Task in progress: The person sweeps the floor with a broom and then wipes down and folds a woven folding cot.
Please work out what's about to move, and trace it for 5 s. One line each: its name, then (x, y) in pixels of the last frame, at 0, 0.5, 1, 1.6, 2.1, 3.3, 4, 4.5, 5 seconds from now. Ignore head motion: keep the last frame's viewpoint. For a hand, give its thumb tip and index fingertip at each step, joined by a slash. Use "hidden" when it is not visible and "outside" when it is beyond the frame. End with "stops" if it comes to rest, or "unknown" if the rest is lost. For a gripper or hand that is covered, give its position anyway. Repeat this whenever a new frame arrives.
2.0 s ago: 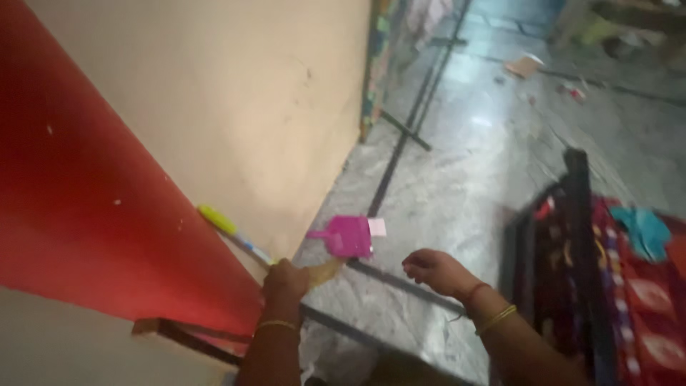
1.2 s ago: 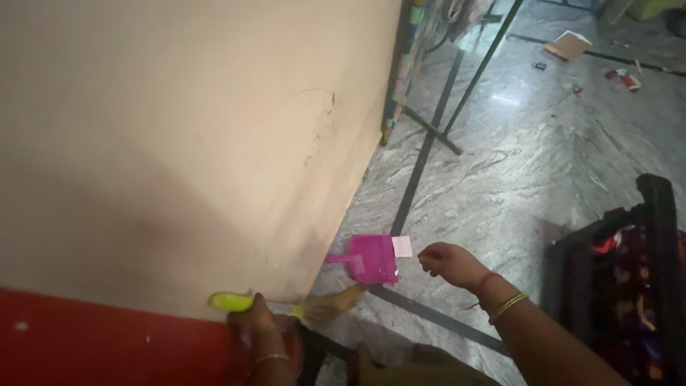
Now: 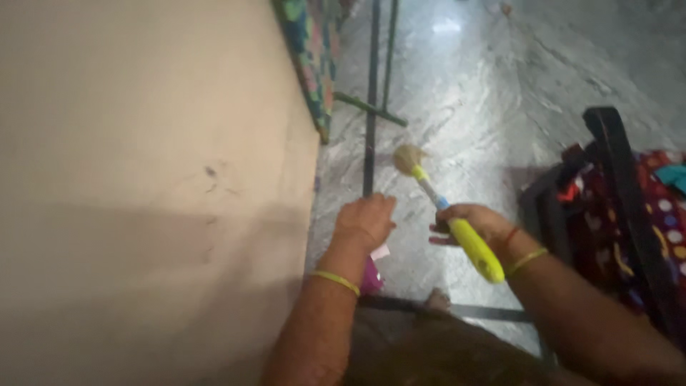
grass broom with yellow and white handle: (437, 198) (434, 140) (417, 131) (327, 75) (309, 58) (285, 37) (267, 39) (275, 71) (362, 131)
colorful woven folding cot with green frame: (313, 48) (313, 48) (313, 48) (313, 48) (302, 6) outside outside outside (380, 35)
left hand: (392, 225)/(388, 209) (396, 172)/(387, 166) (425, 142)/(423, 130) (336, 62)/(323, 64) (290, 17)/(256, 9) (278, 0)/(266, 5) (267, 12)/(254, 10) (274, 48)/(253, 43) (372, 122)/(358, 110)
right hand: (441, 213)/(437, 217) (445, 160)/(444, 164) (441, 130)/(435, 140) (416, 28)/(414, 27) outside outside (420, 4)/(441, 3) (428, 34)/(451, 32) (539, 73)/(559, 63)

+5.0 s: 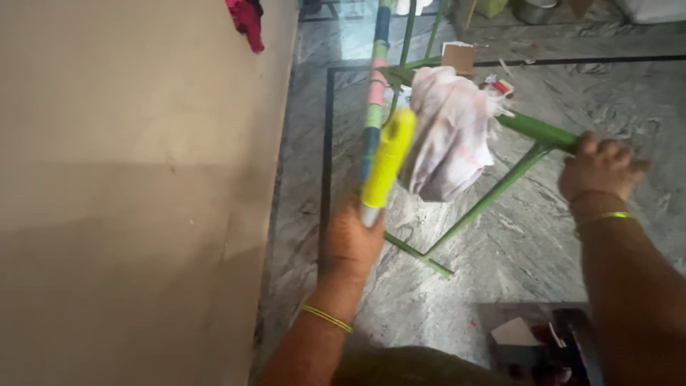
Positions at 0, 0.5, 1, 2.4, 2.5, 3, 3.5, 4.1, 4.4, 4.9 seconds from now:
grass broom with yellow and white handle: (368, 220) (496, 252) (493, 263) (648, 130) (666, 124) outside outside (656, 90) (618, 118) (525, 153)
colorful woven folding cot with green frame: (384, 107) (438, 130) (461, 124) (561, 52) (569, 42) (562, 37) (560, 20) (593, 33) (578, 34) (539, 58)
left hand: (380, 210)/(363, 194) (510, 261)/(507, 237) (493, 272)/(495, 250) (657, 139)/(655, 120) (677, 133)/(672, 114) outside outside outside (664, 104)/(661, 107) (566, 139)/(564, 141)
right hand: (565, 153)/(587, 144) (488, 257)/(494, 231) (582, 253)/(588, 240) outside outside outside outside outside outside outside

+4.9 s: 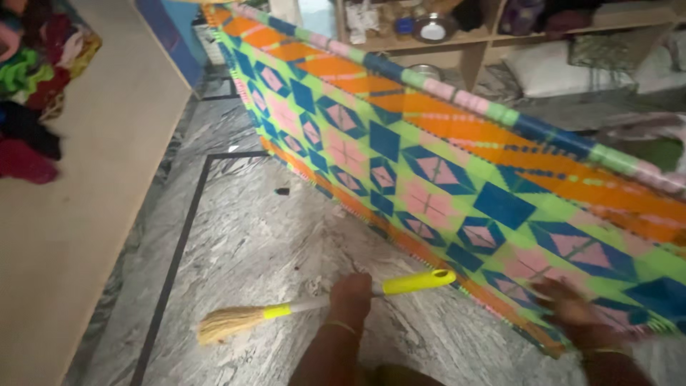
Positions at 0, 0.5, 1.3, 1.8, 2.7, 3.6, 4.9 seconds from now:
grass broom with yellow and white handle: (319, 302) (221, 296) (178, 237) (200, 172) (162, 102) (189, 122) (171, 166)
left hand: (364, 285)/(365, 285) (282, 281)/(284, 279) (178, 312)/(175, 310) (201, 246)/(193, 252) (124, 179)/(120, 188) (169, 164)/(168, 172) (193, 179)/(194, 189)
right hand: (545, 283)/(533, 278) (310, 294)/(305, 281) (243, 251)/(255, 251) (250, 181)/(252, 181) (178, 111)/(183, 114) (218, 110)/(219, 113) (201, 133)/(199, 140)

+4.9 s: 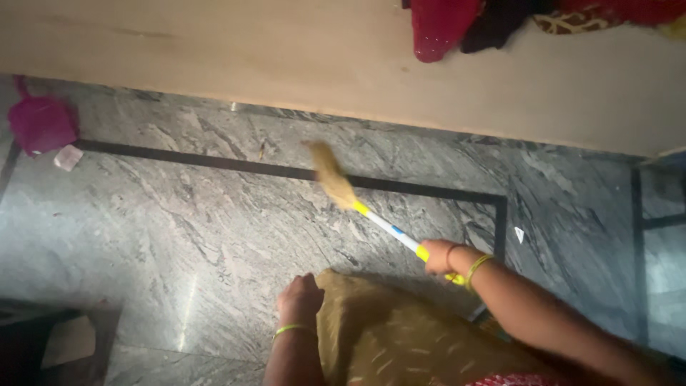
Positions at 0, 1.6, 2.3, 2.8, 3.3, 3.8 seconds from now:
grass broom with yellow and white handle: (375, 219) (31, 100) outside outside outside (242, 138)
left hand: (323, 291)/(313, 285) (73, 67)/(80, 70) outside outside outside/(42, 11) (247, 179)/(234, 178)
right hand: (432, 269)/(425, 255) (75, 31)/(94, 6) unknown

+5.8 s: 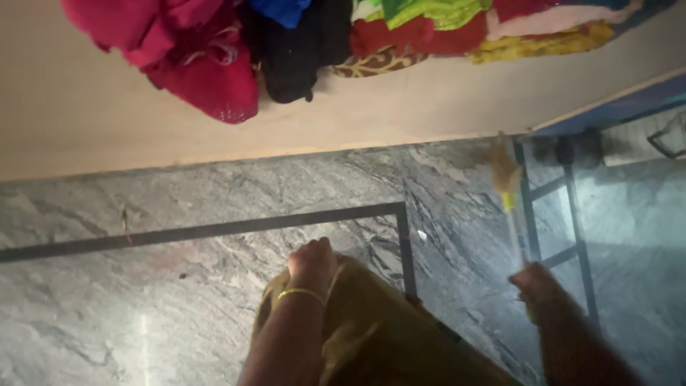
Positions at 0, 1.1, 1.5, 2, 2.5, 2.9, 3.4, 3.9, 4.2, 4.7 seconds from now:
grass broom with yellow and white handle: (513, 225) (509, 204) (339, 243) (359, 248) (267, 232) (248, 230) (236, 213) (215, 210) (188, 228) (167, 243)
left hand: (330, 254)/(324, 250) (302, 280)/(292, 279) (296, 281)/(286, 278) (237, 328)/(229, 329) (200, 360)/(191, 360) outside outside (186, 330)/(182, 335) (190, 326)/(188, 334) (211, 345)/(210, 354)
right hand: (505, 284)/(509, 274) (492, 238)/(493, 249) (396, 283)/(399, 283) (411, 297)/(410, 278) (340, 279)/(342, 254) (307, 248)/(304, 232) (297, 245)/(294, 223) (272, 217)/(270, 198) (264, 204)/(256, 193) (230, 224)/(233, 213)

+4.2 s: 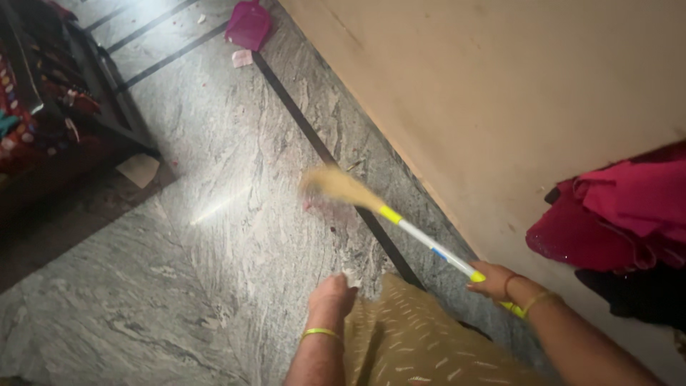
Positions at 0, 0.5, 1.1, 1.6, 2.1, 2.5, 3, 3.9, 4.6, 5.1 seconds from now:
grass broom with yellow and white handle: (407, 227) (385, 215) (383, 199) (367, 259) (432, 234) (348, 281) (404, 224) (340, 216) (367, 197) (370, 191)
left hand: (357, 290)/(345, 286) (346, 312)/(333, 310) (323, 316)/(311, 315) (301, 319)/(290, 318) (287, 305)/(282, 307) (275, 308)/(265, 309) (278, 305)/(268, 308) (273, 315)/(265, 315) (305, 294)/(295, 294) (338, 275)/(328, 277)
right hand: (467, 289)/(468, 272) (429, 263)/(435, 257) (426, 254)/(429, 235) (391, 295)/(393, 291) (464, 290)/(470, 272) (367, 316)/(369, 315) (432, 297)/(437, 278) (373, 292)/(377, 279) (399, 253)/(403, 253) (382, 212)/(386, 213)

